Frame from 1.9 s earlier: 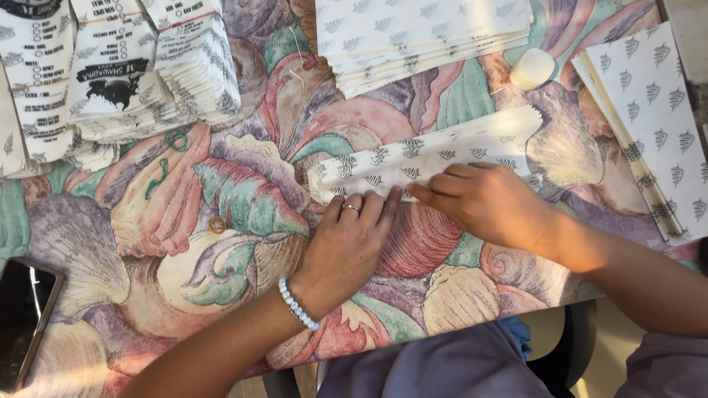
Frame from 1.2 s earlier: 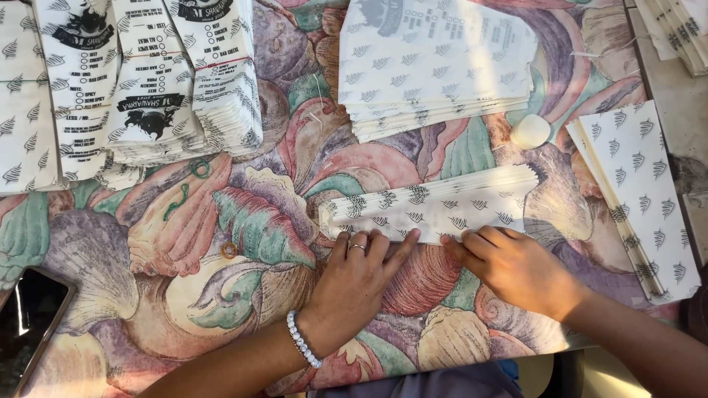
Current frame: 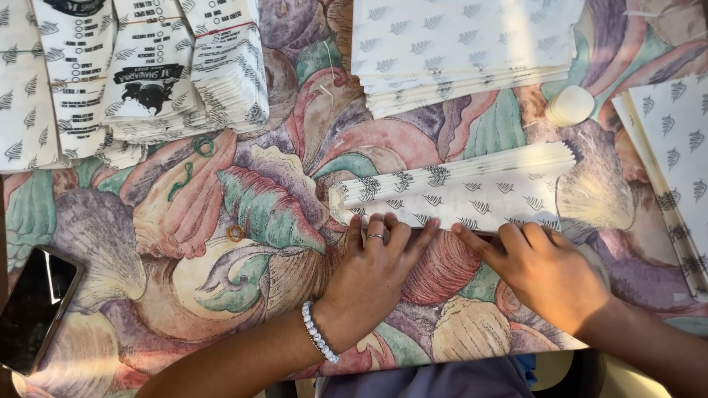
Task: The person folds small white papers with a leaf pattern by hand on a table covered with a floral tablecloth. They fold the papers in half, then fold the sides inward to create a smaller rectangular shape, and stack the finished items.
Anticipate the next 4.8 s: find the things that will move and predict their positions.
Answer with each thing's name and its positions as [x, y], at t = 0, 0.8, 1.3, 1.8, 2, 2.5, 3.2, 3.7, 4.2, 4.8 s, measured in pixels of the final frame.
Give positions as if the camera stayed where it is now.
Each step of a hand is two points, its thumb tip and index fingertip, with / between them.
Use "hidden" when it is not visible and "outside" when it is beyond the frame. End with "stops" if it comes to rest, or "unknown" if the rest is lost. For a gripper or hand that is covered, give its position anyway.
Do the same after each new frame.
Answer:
stack of folded leaf-print paper wrappers: [451, 192] [457, 191] [453, 191] [432, 201] [431, 199] [445, 203] [451, 220] [448, 235] [446, 109] [404, 92]
left hand: [402, 258]/[436, 219] [390, 260]/[438, 223] [390, 257]/[441, 223] [393, 253]/[433, 224] [391, 252]/[431, 222] [390, 246]/[421, 219] [394, 245]/[415, 223] [399, 248]/[415, 232] [438, 177]/[378, 83] [401, 189]/[339, 79]
right hand: [534, 251]/[463, 229] [531, 255]/[486, 228] [532, 257]/[478, 225] [441, 207]/[424, 156] [430, 189]/[407, 149] [430, 187]/[421, 147] [426, 195]/[423, 161] [424, 200]/[416, 172] [432, 139]/[430, 111] [416, 154]/[422, 76]

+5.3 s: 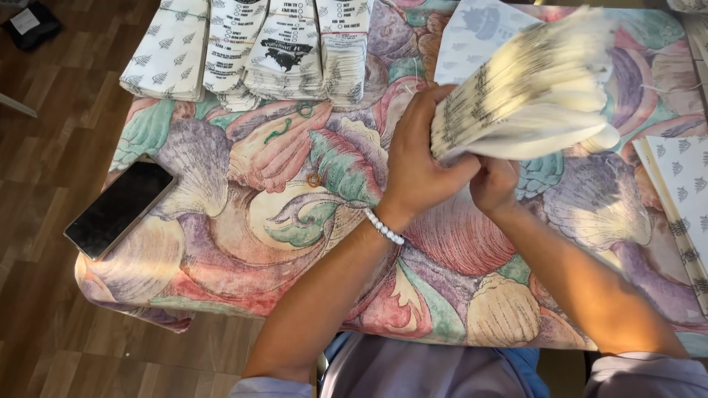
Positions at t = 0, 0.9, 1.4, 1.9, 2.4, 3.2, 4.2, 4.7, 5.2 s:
stack of folded leaf-print paper wrappers: [509, 99] [506, 94] [517, 95] [503, 90] [474, 94] [493, 89] [483, 91] [505, 100] [499, 98]
left hand: [462, 153]/[459, 90] [458, 150]/[443, 108] [499, 144]/[448, 74] [480, 119]/[457, 99] [466, 124]/[438, 107] [504, 119]/[470, 84] [450, 134]/[442, 119] [465, 150]/[460, 121] [480, 150]/[459, 106]
right hand: [473, 146]/[467, 149] [494, 135]/[484, 140] [489, 122]/[489, 109] [476, 128]/[467, 112] [482, 132]/[463, 108] [514, 135]/[496, 86] [495, 101]/[490, 84] [511, 99]/[525, 73] [510, 98]/[514, 90]

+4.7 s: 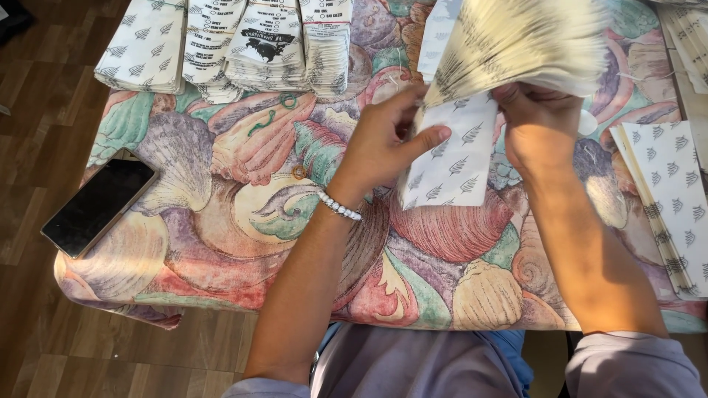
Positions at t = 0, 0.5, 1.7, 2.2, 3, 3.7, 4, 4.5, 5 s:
stack of folded leaf-print paper wrappers: [487, 83] [481, 81] [113, 255] [99, 270] [423, 132] [512, 106] [530, 100] [594, 80] [527, 132]
orange rubber band: [299, 172] [299, 172] hidden [287, 189] [501, 123] [661, 101] [639, 61] [701, 34] [576, 85]
left hand: [449, 133]/[443, 105] [464, 133]/[443, 91] [186, 285]/[181, 259] [170, 276]/[194, 245] [413, 156]/[429, 113] [500, 152]/[491, 126] [510, 155]/[488, 92] [692, 72]/[632, 48] [507, 73]/[477, 90]
right hand: [493, 82]/[506, 55] [492, 81]/[496, 73] [309, 169]/[304, 155] [302, 186]/[301, 184] [539, 100]/[521, 110] [569, 185]/outside [515, 154]/outside [584, 93]/outside [544, 128]/[557, 37]

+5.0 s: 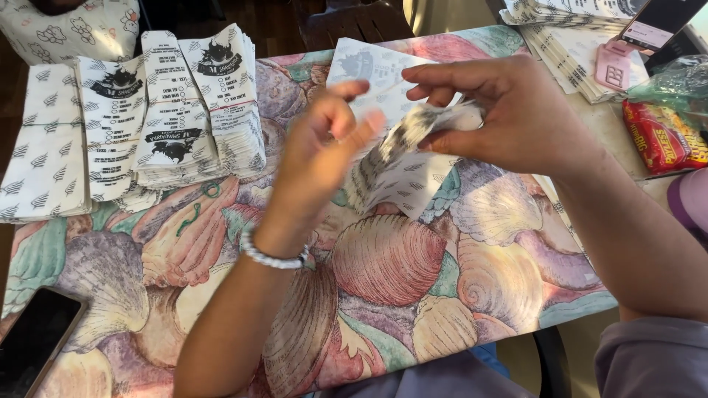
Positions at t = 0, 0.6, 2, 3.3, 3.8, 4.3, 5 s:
stack of folded leaf-print paper wrappers: [412, 157] [409, 120] [403, 145] [400, 219] [394, 208] [397, 207] [343, 112]
orange rubber band: [434, 118] [384, 153] hidden [396, 218] [390, 208] [391, 204] hidden
left hand: [372, 118]/[354, 136] [389, 158]/[361, 154] [373, 153]/[368, 133] [428, 325]/[404, 288] [367, 240]/[369, 191] [350, 208]/[379, 173] [325, 142]/[310, 133]
right hand: [424, 150]/[409, 77] [400, 168]/[407, 125] [432, 199]/[418, 178] [412, 197]/[386, 192] [426, 237]/[394, 176] [403, 203]/[396, 179] [347, 98]/[347, 81]

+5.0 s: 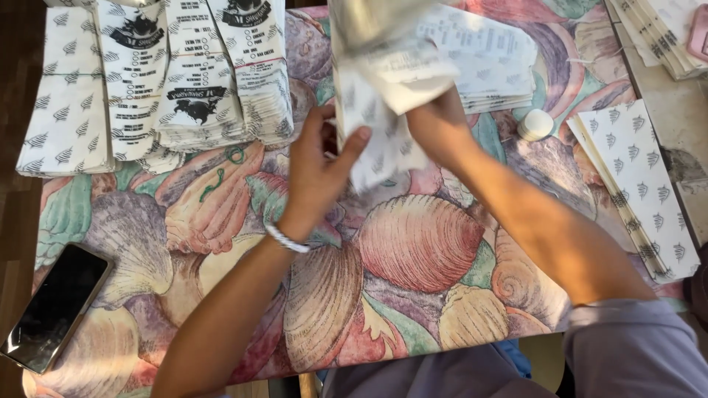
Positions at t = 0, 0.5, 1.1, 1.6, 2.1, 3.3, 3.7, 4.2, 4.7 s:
stack of folded leaf-print paper wrappers: [385, 94] [324, 43] [312, 59] [312, 64] [311, 36] stops
orange rubber band: hidden hidden [305, 45] [301, 49] [309, 31] stops
bunch of unfolded printed paper sheets: [481, 50] [481, 50] [481, 50] [481, 50] [481, 50] [481, 50] [481, 50] [481, 50] [446, 22]
left hand: [365, 131]/[347, 117] [342, 182]/[336, 172] [343, 182]/[337, 171] [342, 184]/[340, 171] [398, 139]/[397, 108] [421, 97]/[423, 75] [422, 98]/[424, 72] [409, 96]/[409, 82] [412, 88]/[401, 65]
right hand: [392, 79]/[393, 57] [324, 24]/[322, 1] [326, 56]/[334, 41] [320, 52]/[339, 38] [452, 104]/[450, 66] [628, 170]/[706, 97] [629, 174]/outside [496, 99]/[504, 59] [445, 46]/[439, 47]

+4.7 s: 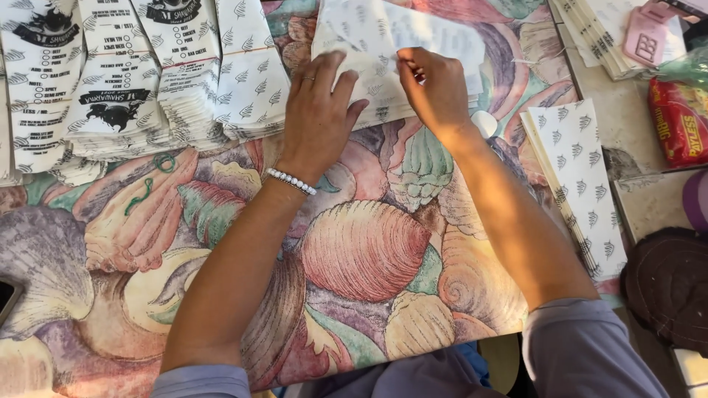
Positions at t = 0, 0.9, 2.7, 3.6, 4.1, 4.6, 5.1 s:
bunch of unfolded printed paper sheets: [398, 39] [400, 50] [382, 220] [380, 226] [392, 222] [359, 225] [359, 225]
left hand: [367, 104]/[355, 81] [351, 102]/[350, 111] [315, 192]/[308, 177] [313, 207]/[312, 190] [332, 194]/[331, 182] [337, 152]/[305, 100] [369, 123]/[382, 34]
right hand: [397, 63]/[392, 64] [410, 64]/[409, 45] outside outside outside [367, 17]/outside [372, 9]/[383, 9]

